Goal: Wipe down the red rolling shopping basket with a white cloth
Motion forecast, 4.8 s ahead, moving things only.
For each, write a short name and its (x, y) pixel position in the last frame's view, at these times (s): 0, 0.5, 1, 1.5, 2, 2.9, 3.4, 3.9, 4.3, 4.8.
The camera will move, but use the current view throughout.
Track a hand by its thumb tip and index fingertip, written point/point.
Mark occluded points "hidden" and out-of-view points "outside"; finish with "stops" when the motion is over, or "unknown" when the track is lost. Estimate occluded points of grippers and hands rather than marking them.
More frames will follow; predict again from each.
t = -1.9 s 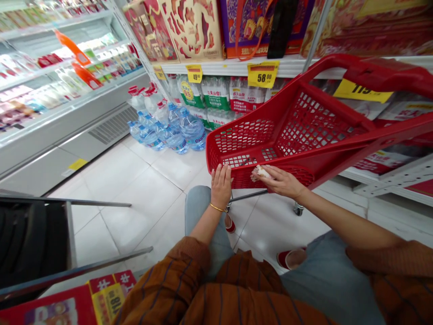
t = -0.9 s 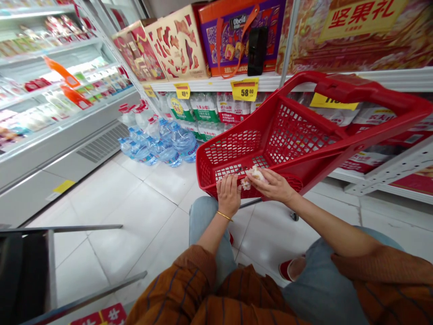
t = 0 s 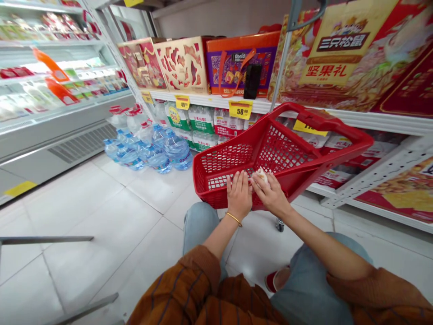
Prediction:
red rolling shopping basket: (262, 162) (259, 163) (257, 163) (261, 167) (264, 168) (262, 169) (263, 169) (264, 171) (267, 171) (268, 172)
white cloth: (260, 178) (265, 176) (274, 174) (272, 180) (280, 181) (282, 183) (296, 185) (300, 189) (294, 192) (309, 193)
left hand: (249, 188)/(247, 175) (254, 187)/(251, 178) (250, 185)/(249, 179) (249, 185)/(249, 181) (265, 191)/(266, 183) (264, 194)/(266, 185) (262, 195)/(265, 186) (255, 193)/(258, 186) (272, 194)/(270, 181) (295, 204)/(295, 191)
right hand: (259, 190)/(249, 181) (265, 186)/(255, 178) (275, 183)/(265, 174) (270, 190)/(261, 178) (278, 193)/(268, 182) (282, 190)/(276, 183) (297, 192)/(288, 185) (295, 195)/(291, 186) (290, 196)/(285, 190) (304, 203)/(295, 195)

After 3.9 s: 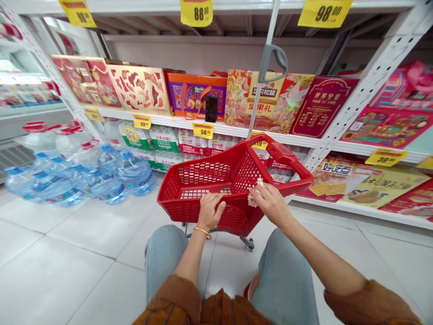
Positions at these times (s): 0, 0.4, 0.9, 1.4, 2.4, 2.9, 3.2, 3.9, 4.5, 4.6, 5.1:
white cloth: (256, 191) (252, 194) (261, 193) (275, 195) (268, 194) (271, 198) (276, 202) (265, 200) (283, 202) (286, 202) (283, 210)
left hand: (224, 202)/(226, 195) (237, 199)/(234, 189) (254, 204)/(254, 194) (252, 203)/(250, 194) (261, 205)/(258, 190) (261, 212)/(261, 198) (260, 213)/(260, 197) (255, 218)/(257, 202) (256, 218)/(256, 201) (255, 219)/(255, 202) (244, 222)/(248, 207)
right hand: (254, 197)/(250, 191) (250, 198)/(246, 194) (259, 202)/(253, 197) (275, 199)/(268, 195) (262, 204)/(258, 199) (267, 209)/(261, 205) (276, 208)/(270, 203) (258, 212)/(251, 205) (276, 211)/(275, 206) (281, 210)/(278, 206) (277, 212)/(275, 209)

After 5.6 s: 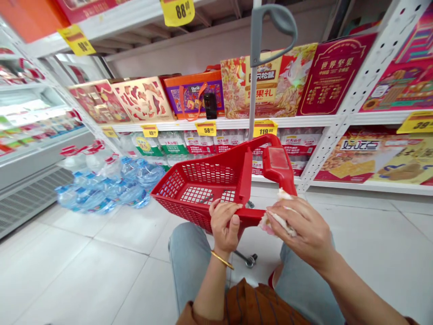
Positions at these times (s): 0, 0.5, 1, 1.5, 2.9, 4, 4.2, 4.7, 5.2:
red rolling shopping basket: (226, 185) (227, 183) (231, 181) (235, 180) (242, 178) (240, 176) stops
white cloth: (277, 214) (260, 217) (263, 206) (272, 210) (284, 198) (261, 212) (262, 212) (271, 197) (254, 215)
left hand: (236, 216)/(243, 209) (221, 207)/(232, 207) (247, 219)/(259, 205) (240, 229)/(262, 210) (253, 209)/(261, 214) (247, 208)/(253, 216) (245, 209)/(251, 216) (240, 209)/(247, 214) (235, 211)/(242, 219)
right hand: (272, 216)/(268, 214) (255, 219)/(252, 214) (258, 218)/(257, 210) (267, 222)/(262, 217) (277, 205)/(272, 202) (260, 216)/(257, 213) (258, 218)/(256, 217) (268, 201)/(263, 202) (249, 224)/(246, 221)

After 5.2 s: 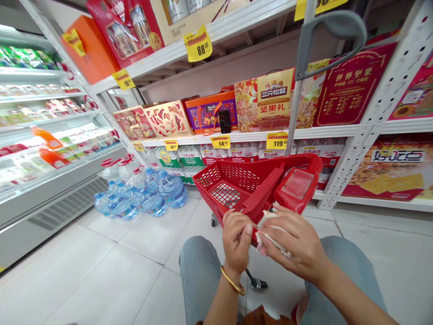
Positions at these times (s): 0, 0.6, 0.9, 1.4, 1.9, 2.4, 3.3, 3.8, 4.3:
red rolling shopping basket: (252, 190) (250, 192) (250, 195) (242, 194) (240, 196) (238, 196) (237, 198) (223, 194) (228, 186)
white cloth: (269, 230) (276, 221) (264, 221) (264, 208) (261, 207) (259, 206) (245, 211) (236, 213) (233, 215)
left hand: (249, 225)/(257, 234) (240, 226)/(249, 228) (243, 234)/(246, 217) (255, 233)/(255, 219) (249, 230)/(252, 225) (242, 232)/(247, 227) (214, 235)/(220, 233) (214, 234)/(214, 217) (232, 229)/(230, 214)
right hand: (264, 240)/(261, 237) (272, 220)/(269, 220) (259, 223)/(257, 223) (263, 216)/(258, 213) (258, 212)/(253, 210) (256, 212)/(251, 210) (241, 213)/(238, 208) (231, 215)/(230, 203) (237, 219)/(229, 208)

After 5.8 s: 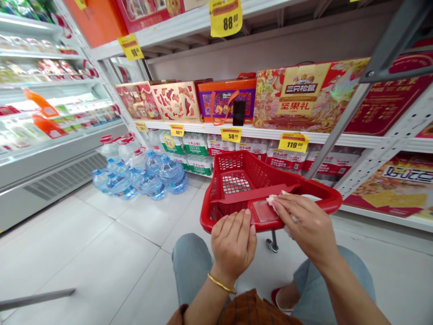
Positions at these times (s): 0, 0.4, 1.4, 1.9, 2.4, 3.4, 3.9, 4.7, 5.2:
white cloth: (277, 204) (257, 207) (261, 209) (279, 196) (269, 210) (285, 206) (258, 209) (288, 207) (279, 216)
left hand: (250, 227)/(251, 212) (252, 229)/(253, 214) (251, 229)/(254, 214) (251, 228)/(254, 214) (249, 228)/(251, 214) (252, 225)/(255, 211) (251, 225)/(253, 214) (244, 223)/(249, 211) (267, 225)/(270, 207)
right hand: (276, 208)/(270, 202) (258, 216)/(252, 208) (260, 214)/(257, 212) (284, 190)/(278, 180) (275, 223)/(263, 210) (282, 208)/(278, 202) (259, 218)/(255, 212) (287, 213)/(282, 205) (277, 225)/(274, 216)

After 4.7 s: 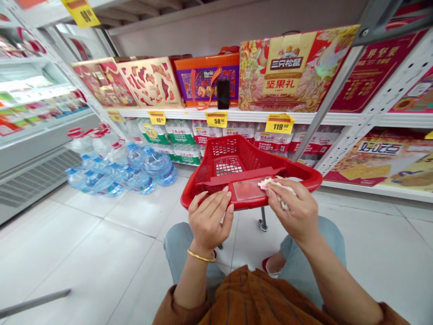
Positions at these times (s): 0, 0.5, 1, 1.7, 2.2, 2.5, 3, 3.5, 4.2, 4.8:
white cloth: (272, 187) (263, 196) (275, 195) (266, 195) (284, 194) (302, 192) (274, 204) (288, 199) (270, 196) (283, 193)
left hand: (230, 206)/(234, 194) (253, 206)/(254, 188) (253, 208)/(254, 192) (251, 207)/(252, 193) (252, 206)/(253, 192) (253, 206)/(254, 192) (248, 206)/(251, 191) (248, 202)/(250, 188) (237, 201)/(241, 188) (227, 198)/(232, 187)
right hand: (271, 192)/(267, 185) (261, 204)/(259, 196) (273, 201)/(272, 196) (262, 205)/(260, 199) (280, 200)/(279, 197) (297, 195)/(297, 192) (267, 199)/(270, 204) (282, 200)/(283, 195) (262, 203)/(259, 197) (274, 199)/(272, 192)

